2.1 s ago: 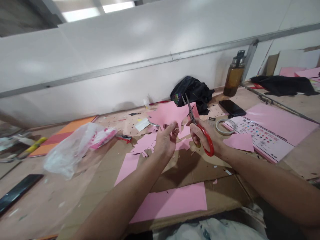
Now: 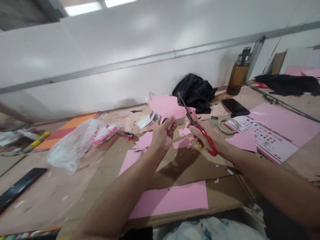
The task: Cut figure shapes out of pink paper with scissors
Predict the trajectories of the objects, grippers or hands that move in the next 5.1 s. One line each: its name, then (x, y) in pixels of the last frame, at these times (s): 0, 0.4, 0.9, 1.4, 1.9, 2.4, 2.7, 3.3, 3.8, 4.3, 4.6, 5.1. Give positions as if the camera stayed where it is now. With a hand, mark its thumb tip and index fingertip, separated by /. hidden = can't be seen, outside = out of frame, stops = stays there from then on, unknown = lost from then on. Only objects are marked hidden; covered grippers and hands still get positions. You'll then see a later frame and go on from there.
red-handled scissors: (195, 125) (196, 125) (194, 126) (193, 129) (193, 131) stops
pink paper figure cutout: (169, 107) (168, 107) (167, 105) (169, 105) (172, 104) (173, 105) (173, 106) (172, 103) (172, 103) stops
left hand: (176, 118)/(167, 117) (174, 118)/(167, 116) (172, 115)/(164, 118) (170, 114)/(162, 114) (170, 114)/(162, 113) stops
right hand: (186, 127)/(189, 129) (186, 127)/(187, 128) (185, 131)/(189, 132) (185, 135)/(188, 135) (184, 138)/(189, 139) (183, 138)/(187, 139) (183, 137)/(185, 139) (184, 139)/(186, 141) stops

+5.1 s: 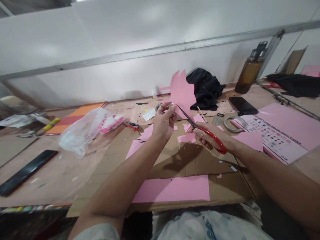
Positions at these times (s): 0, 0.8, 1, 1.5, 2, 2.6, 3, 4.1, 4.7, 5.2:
red-handled scissors: (198, 127) (198, 128) (198, 127) (198, 127) (199, 124) (200, 121) (201, 120) (200, 124) stops
pink paper figure cutout: (182, 94) (184, 93) (184, 93) (183, 94) (178, 94) (177, 98) (180, 103) (183, 128) (183, 130) (183, 131)
left hand: (177, 106)/(170, 105) (178, 106)/(171, 105) (178, 107)/(171, 105) (178, 107)/(171, 105) (179, 108)/(172, 108) (181, 111)/(170, 109) (184, 113)/(176, 113) (189, 116)/(182, 122) stops
right hand: (190, 131)/(192, 135) (190, 132)/(190, 134) (191, 132)/(192, 135) (191, 131)/(194, 136) (191, 128)/(196, 132) (195, 125)/(195, 128) (198, 123)/(197, 127) (197, 126)/(200, 138) (201, 126)/(201, 138) (200, 125)/(199, 137)

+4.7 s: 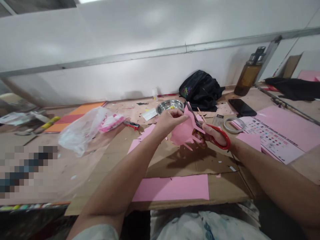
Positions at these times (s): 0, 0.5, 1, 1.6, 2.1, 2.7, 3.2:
right hand: (202, 126)/(201, 138) (200, 125)/(199, 137) (200, 125)/(199, 138) (199, 125)/(199, 137) (196, 132)/(198, 138) (198, 127)/(197, 138) unknown

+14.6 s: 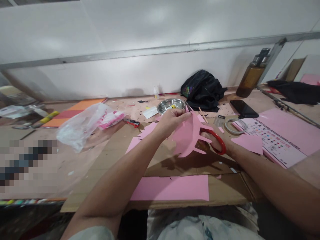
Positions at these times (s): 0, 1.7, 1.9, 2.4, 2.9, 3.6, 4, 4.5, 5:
red-handled scissors: hidden hidden (202, 129) (202, 129) (205, 121) (212, 117) (214, 116) (228, 114) (218, 116)
pink paper figure cutout: (187, 135) (189, 136) (189, 137) (189, 137) (188, 135) (190, 131) (191, 127) (201, 117) (190, 112)
left hand: (193, 114)/(182, 123) (193, 116)/(184, 125) (193, 116)/(183, 125) (193, 116)/(183, 125) (192, 115)/(181, 124) (196, 129)/(195, 122) (192, 127)/(192, 119) (183, 105)/(189, 112) (192, 114)/(186, 116)

